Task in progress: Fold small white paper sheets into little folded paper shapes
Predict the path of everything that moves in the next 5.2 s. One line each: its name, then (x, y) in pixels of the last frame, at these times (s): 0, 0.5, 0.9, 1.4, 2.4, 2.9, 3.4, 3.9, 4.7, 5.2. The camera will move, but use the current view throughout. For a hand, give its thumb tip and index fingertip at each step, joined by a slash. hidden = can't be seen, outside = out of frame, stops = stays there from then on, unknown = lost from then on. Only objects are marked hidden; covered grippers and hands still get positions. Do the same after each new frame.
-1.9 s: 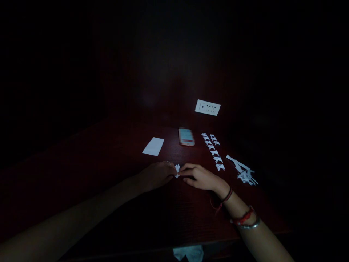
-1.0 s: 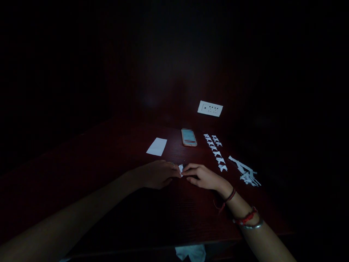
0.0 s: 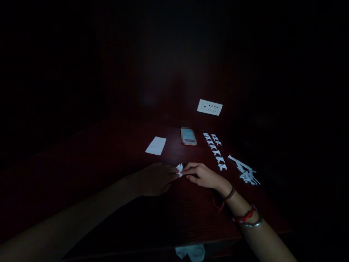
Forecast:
right hand: (189, 178)/(180, 175) (189, 177)/(179, 173) (189, 177)/(180, 176) (189, 177)/(181, 178) (189, 177)/(181, 177) (188, 176)/(179, 174) (188, 176)/(179, 173) (189, 176)/(179, 175) (188, 173)/(183, 166) (188, 171)/(183, 166)

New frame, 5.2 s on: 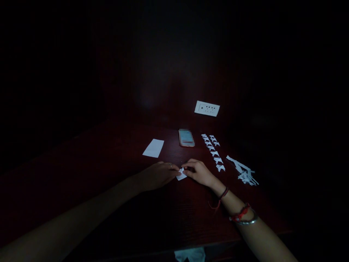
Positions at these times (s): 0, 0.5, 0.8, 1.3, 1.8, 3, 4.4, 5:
left hand: (176, 176)/(182, 175) (170, 175)/(183, 176) (170, 175)/(182, 176) (168, 177)/(184, 176) (166, 176)/(183, 175) (165, 176)/(184, 176) stops
right hand: (185, 172)/(181, 167) (186, 174)/(183, 174) (187, 174)/(183, 176) (188, 175)/(183, 176) (190, 175)/(182, 174) (187, 174)/(184, 175) (188, 170)/(185, 170) (192, 171)/(185, 171)

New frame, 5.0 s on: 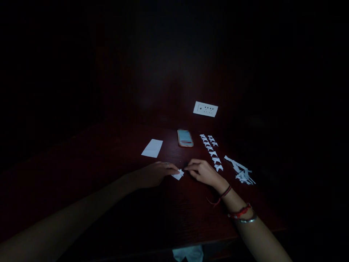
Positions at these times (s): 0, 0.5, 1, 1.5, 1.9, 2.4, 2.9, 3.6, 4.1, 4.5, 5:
left hand: (163, 175)/(182, 174) (168, 176)/(181, 173) (170, 179)/(182, 176) (171, 178)/(181, 176) (171, 179)/(183, 177) (172, 179)/(186, 177) (166, 176)/(185, 176) (171, 178)/(184, 175) stops
right hand: (191, 171)/(184, 171) (188, 175)/(182, 174) (186, 179)/(181, 175) (187, 176)/(184, 177) stops

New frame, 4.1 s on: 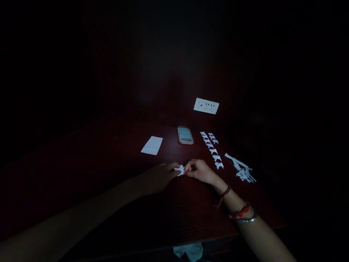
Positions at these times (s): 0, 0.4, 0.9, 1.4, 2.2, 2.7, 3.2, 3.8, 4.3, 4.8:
left hand: (170, 177)/(184, 172) (170, 177)/(184, 172) (171, 177)/(183, 173) (169, 177)/(183, 171) (169, 176)/(183, 172) (169, 175)/(183, 172) (168, 171)/(177, 167) (173, 168)/(180, 163) (174, 166)/(180, 160) (174, 175)/(181, 174)
right hand: (186, 174)/(185, 172) (187, 173)/(185, 172) (186, 173)/(185, 172) (187, 172)/(186, 175) (188, 176)/(183, 177) (187, 175)/(184, 177) (190, 170)/(185, 168) (185, 173)/(180, 169) (186, 168)/(184, 161) (189, 174)/(183, 167)

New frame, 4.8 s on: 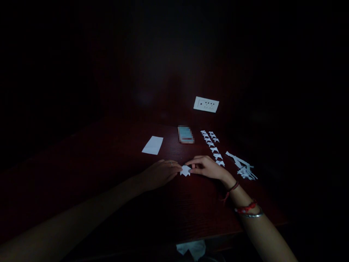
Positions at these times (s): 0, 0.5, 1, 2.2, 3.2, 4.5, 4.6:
left hand: (177, 174)/(184, 172) (176, 173)/(184, 170) (177, 173)/(185, 170) (177, 169)/(183, 160) (175, 174)/(185, 172) (172, 178)/(186, 174) (172, 178)/(186, 174)
right hand: (192, 172)/(186, 165) (193, 171)/(186, 168) (191, 171)/(186, 170) (189, 174)/(185, 160) (187, 172)/(184, 173) (189, 172)/(187, 171) (189, 172)/(187, 172)

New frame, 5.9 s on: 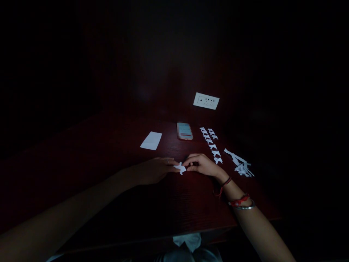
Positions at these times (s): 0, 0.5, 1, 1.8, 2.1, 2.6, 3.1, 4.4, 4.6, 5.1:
right hand: (188, 171)/(182, 167) (186, 172)/(181, 169) (184, 172)/(181, 168) (185, 166)/(182, 167) (185, 165)/(184, 167) (185, 167)/(184, 166) (185, 165)/(185, 165) (184, 162)/(181, 159) (184, 163)/(180, 160) (185, 163)/(180, 163)

